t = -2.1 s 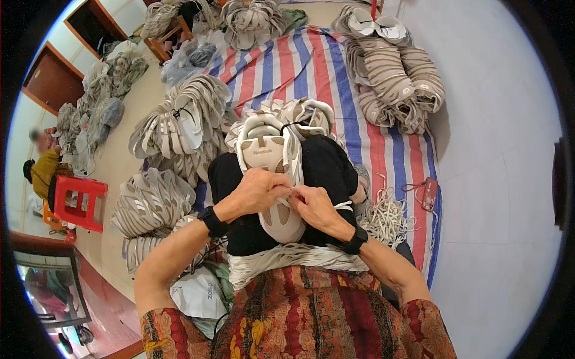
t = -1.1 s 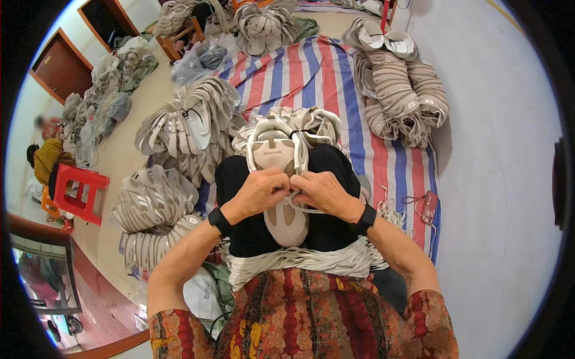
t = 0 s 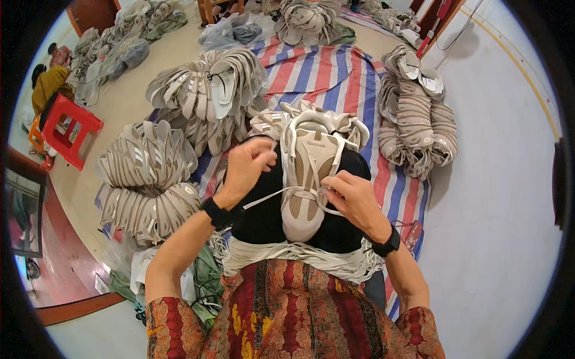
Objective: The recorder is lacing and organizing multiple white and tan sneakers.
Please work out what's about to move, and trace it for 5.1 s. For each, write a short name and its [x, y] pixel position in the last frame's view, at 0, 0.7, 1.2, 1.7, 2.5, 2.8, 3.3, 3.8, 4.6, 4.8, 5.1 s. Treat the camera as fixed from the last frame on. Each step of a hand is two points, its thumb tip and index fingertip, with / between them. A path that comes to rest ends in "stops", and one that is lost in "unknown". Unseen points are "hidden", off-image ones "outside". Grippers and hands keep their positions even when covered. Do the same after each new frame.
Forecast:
flat white shoelace: [302, 191] [295, 193] [296, 188] [295, 191] [311, 191] [307, 192] [307, 194] [305, 164] [306, 166] [304, 160] [315, 190]
left hand: [272, 153]/[274, 145] [289, 189]/[285, 189] [289, 189]/[292, 171] [291, 194]/[289, 181] [299, 185]/[298, 173] [296, 144]/[293, 144] [303, 128]/[306, 138] [305, 106]/[312, 110] [303, 112]/[312, 115] [297, 108]/[306, 113] [298, 190]/[302, 177]
right hand: [324, 194]/[324, 181] [305, 190]/[297, 187] [304, 191]/[303, 185] [305, 187]/[305, 183] [344, 139]/[344, 133] [321, 150]/[327, 145] [337, 143]/[339, 145] [318, 115]/[318, 120] [308, 125]/[300, 126] [305, 143]/[297, 152] [309, 148]/[302, 161]

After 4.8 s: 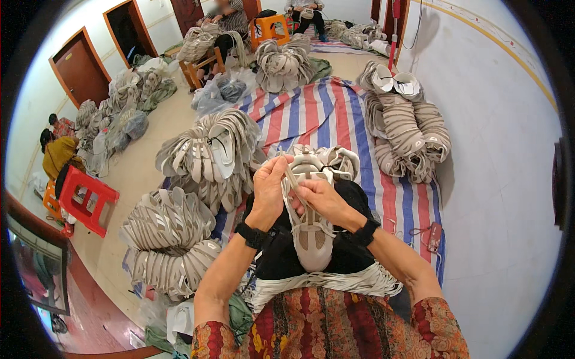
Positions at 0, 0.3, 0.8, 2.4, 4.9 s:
flat white shoelace: [299, 199] [316, 222] hidden [314, 222] hidden
left hand: [283, 158]/[292, 160] [300, 225]/[301, 214] [317, 265]/[324, 256] [286, 226]/[286, 223] [322, 275]/[325, 266]

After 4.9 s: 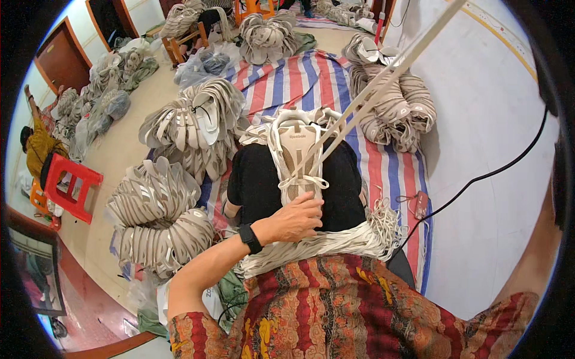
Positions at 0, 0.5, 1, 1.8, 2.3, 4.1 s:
flat white shoelace: hidden hidden [306, 170] [293, 177] [298, 172] [297, 181]
left hand: [314, 234]/[316, 224] [317, 233]/[317, 230] [295, 143]/[298, 151] [238, 169]/[235, 167] [279, 169]/[270, 182] [84, 301]/[82, 298]

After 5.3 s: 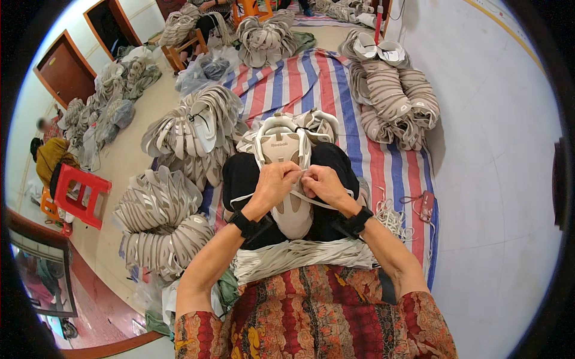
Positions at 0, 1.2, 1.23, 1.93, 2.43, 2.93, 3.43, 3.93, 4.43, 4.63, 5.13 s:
flat white shoelace: [298, 192] [276, 196] [276, 195] [297, 189] [298, 190] [298, 189] [285, 177] stops
left hand: [297, 173]/[298, 173] [268, 186]/[264, 171] [269, 186]/[265, 169] [290, 174]/[292, 170] [291, 175]/[294, 170] [293, 178]/[295, 175] [134, 180]/[131, 179] [254, 176]/[253, 162] [254, 175]/[254, 165] [252, 176]/[251, 167] [173, 169]/[169, 163]
right hand: [303, 179]/[305, 180] [280, 181]/[277, 177] [279, 181]/[277, 178] [307, 172]/[308, 176] [308, 181]/[310, 183] [306, 177]/[308, 177] [438, 112]/[433, 105] [312, 213]/[305, 188] [345, 181]/[340, 169] [336, 188]/[336, 182] [322, 189]/[322, 189]

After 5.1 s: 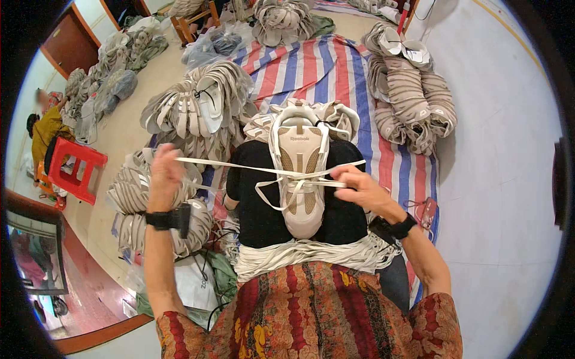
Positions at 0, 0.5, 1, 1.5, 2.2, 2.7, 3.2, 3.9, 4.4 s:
left hand: [174, 153]/[170, 146] [258, 213]/[256, 191] [285, 183]/[274, 182] [279, 179]/[280, 172] [284, 177]/[278, 177] [271, 192]/[267, 190] [277, 195]/[273, 193] [278, 177]/[271, 165] [247, 167]/[239, 160]
right hand: [340, 193]/[338, 193] [329, 181]/[329, 167] [403, 137]/[402, 144] [322, 183]/[325, 175] [345, 144]/[354, 149] [312, 182]/[314, 176] [303, 199]/[307, 194] [314, 183]/[318, 178] [321, 174]/[320, 162]

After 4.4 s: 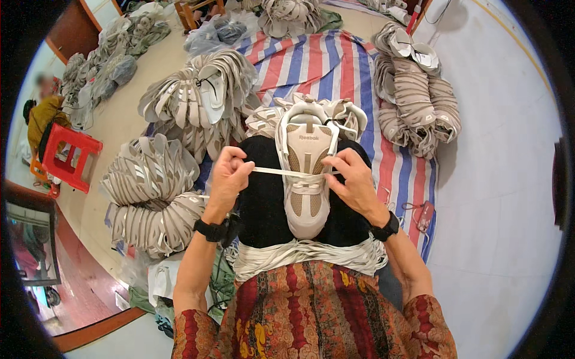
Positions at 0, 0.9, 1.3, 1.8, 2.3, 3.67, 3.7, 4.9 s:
flat white shoelace: [305, 178] [305, 179] [305, 179] [313, 181] [312, 186] [297, 182] [296, 182] [292, 184]
left hand: [252, 164]/[243, 156] [277, 172]/[269, 175] [194, 192]/[194, 192] [82, 252]/[84, 251] [89, 204]/[89, 195] [277, 167]/[279, 167] [278, 169]/[279, 170] [282, 172]/[278, 169]
right hand: [329, 175]/[329, 163] [323, 186]/[332, 187] [404, 174]/[406, 177] [515, 202]/[514, 205] [469, 191]/[464, 177] [317, 172]/[319, 163] [311, 175]/[311, 165] [302, 175]/[300, 166]

